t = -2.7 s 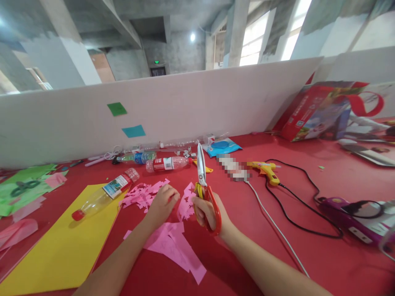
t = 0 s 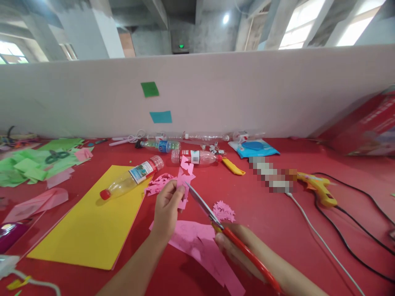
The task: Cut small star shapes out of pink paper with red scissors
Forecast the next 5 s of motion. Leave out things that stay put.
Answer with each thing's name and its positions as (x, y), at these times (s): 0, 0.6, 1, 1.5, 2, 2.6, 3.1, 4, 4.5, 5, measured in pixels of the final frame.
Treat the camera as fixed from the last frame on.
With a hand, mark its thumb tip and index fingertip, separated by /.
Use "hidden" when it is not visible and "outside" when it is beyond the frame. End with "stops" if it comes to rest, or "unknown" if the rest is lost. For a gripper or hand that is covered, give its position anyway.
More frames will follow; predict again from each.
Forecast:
left hand: (183, 186)/(183, 197) (183, 186)/(182, 198) (183, 187)/(182, 199) (182, 186)/(182, 198) (185, 187)/(185, 200) (188, 188)/(185, 202) (189, 188)/(185, 202) (181, 181)/(182, 185) (178, 182)/(179, 184) (181, 183)/(185, 192)
right hand: (210, 234)/(228, 248) (211, 233)/(229, 247) (210, 234)/(228, 248) (210, 233)/(231, 244) (214, 234)/(225, 250) (214, 231)/(219, 252) (206, 232)/(219, 251) (207, 234)/(227, 246) (209, 228)/(224, 246) (210, 230)/(221, 250)

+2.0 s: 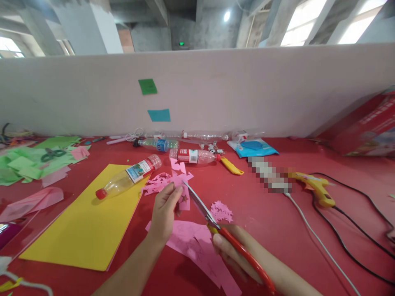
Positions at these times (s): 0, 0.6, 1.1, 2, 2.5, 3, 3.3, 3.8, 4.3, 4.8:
left hand: (182, 187)/(182, 200) (185, 188)/(182, 202) (186, 188)/(182, 202) (179, 181)/(179, 185) (175, 182)/(176, 184) (178, 183)/(182, 192) (178, 184)/(179, 192) (179, 186)/(180, 196) stops
right hand: (211, 235)/(222, 251) (210, 233)/(216, 253) (203, 233)/(215, 252) (203, 235)/(224, 246) (206, 229)/(221, 247) (206, 231)/(217, 251) (207, 234)/(220, 252) (206, 239)/(221, 253) (203, 236)/(218, 254) (202, 239)/(219, 253)

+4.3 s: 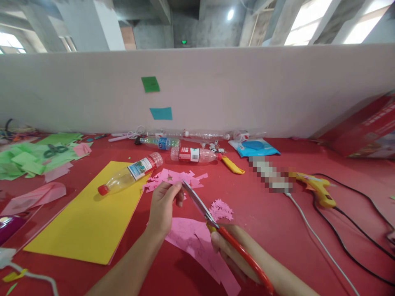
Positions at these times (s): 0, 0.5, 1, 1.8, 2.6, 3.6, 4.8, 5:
pink paper strip with star cutouts: (177, 178) (177, 177) (177, 178) (184, 178) (185, 179) (180, 178) (177, 175) (176, 175)
right hand: (204, 233)/(219, 251) (203, 236)/(220, 249) (204, 233)/(220, 248) (211, 228)/(215, 251) (210, 228)/(214, 254) (202, 231)/(216, 247) (208, 231)/(220, 247) (207, 230)/(218, 248)

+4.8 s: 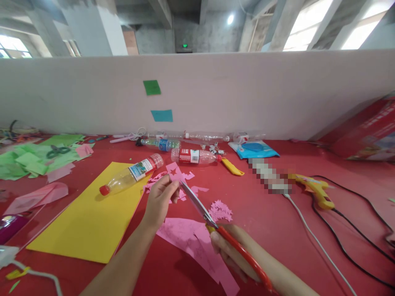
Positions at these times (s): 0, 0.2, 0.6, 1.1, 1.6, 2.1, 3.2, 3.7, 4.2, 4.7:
left hand: (177, 180)/(177, 191) (178, 181)/(179, 192) (178, 180)/(175, 193) (177, 180)/(174, 195) (178, 181)/(173, 195) (178, 181)/(173, 195) (178, 181)/(175, 194) (180, 184)/(180, 195) (185, 185)/(182, 197) (185, 186)/(183, 197)
right hand: (207, 230)/(219, 247) (206, 230)/(217, 248) (204, 235)/(219, 248) (207, 238)/(220, 253) (204, 236)/(222, 248) (202, 237)/(220, 248) (205, 234)/(219, 248) (205, 229)/(214, 251) (206, 228)/(211, 252) (209, 228)/(213, 252)

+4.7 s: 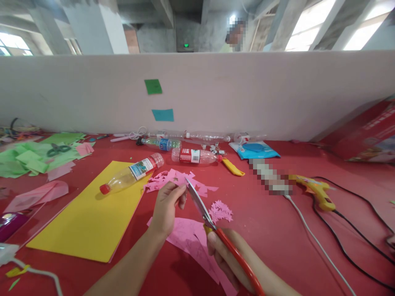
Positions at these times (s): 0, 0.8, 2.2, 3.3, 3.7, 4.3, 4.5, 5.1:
red-handled scissors: (216, 230) (217, 228) (219, 225) (218, 225) (220, 226) (229, 209) (239, 204) (236, 205)
pink paper strip with star cutouts: (180, 179) (180, 177) (180, 181) (184, 175) (177, 176) (212, 210) (220, 205) (215, 207)
left hand: (185, 186)/(184, 196) (183, 184)/(181, 195) (177, 186)/(173, 194) (183, 179)/(184, 194) (176, 180)/(174, 197) (212, 209)/(203, 224) (205, 199)/(204, 213) (212, 209)/(208, 213)
right hand: (209, 229)/(213, 253) (200, 230)/(215, 250) (206, 234)/(226, 248) (204, 231)/(223, 243) (206, 233)/(226, 244) (217, 223)/(226, 228) (223, 212)/(232, 222) (214, 214)/(223, 225)

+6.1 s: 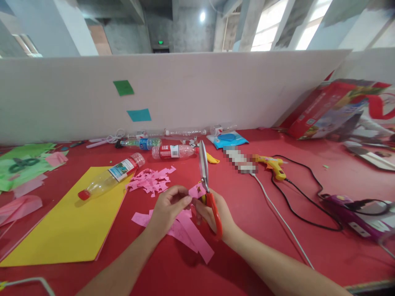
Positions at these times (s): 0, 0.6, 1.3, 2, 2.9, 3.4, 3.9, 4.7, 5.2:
red-handled scissors: (208, 191) (190, 208) (193, 205) stops
pink paper strip with star cutouts: (196, 192) (157, 166) (162, 169) (164, 171) stops
left hand: (191, 197)/(189, 197) (154, 169)/(152, 172) (158, 173)/(158, 177) (160, 174)/(160, 178) (162, 175)/(160, 179) (162, 174)/(161, 179) (161, 174)/(161, 180) (162, 177)/(161, 183) (162, 177)/(161, 183)
right hand: (187, 197)/(195, 203) (181, 221)/(202, 222) (183, 216)/(198, 224) (181, 214)/(198, 224) (183, 212)/(197, 223) stops

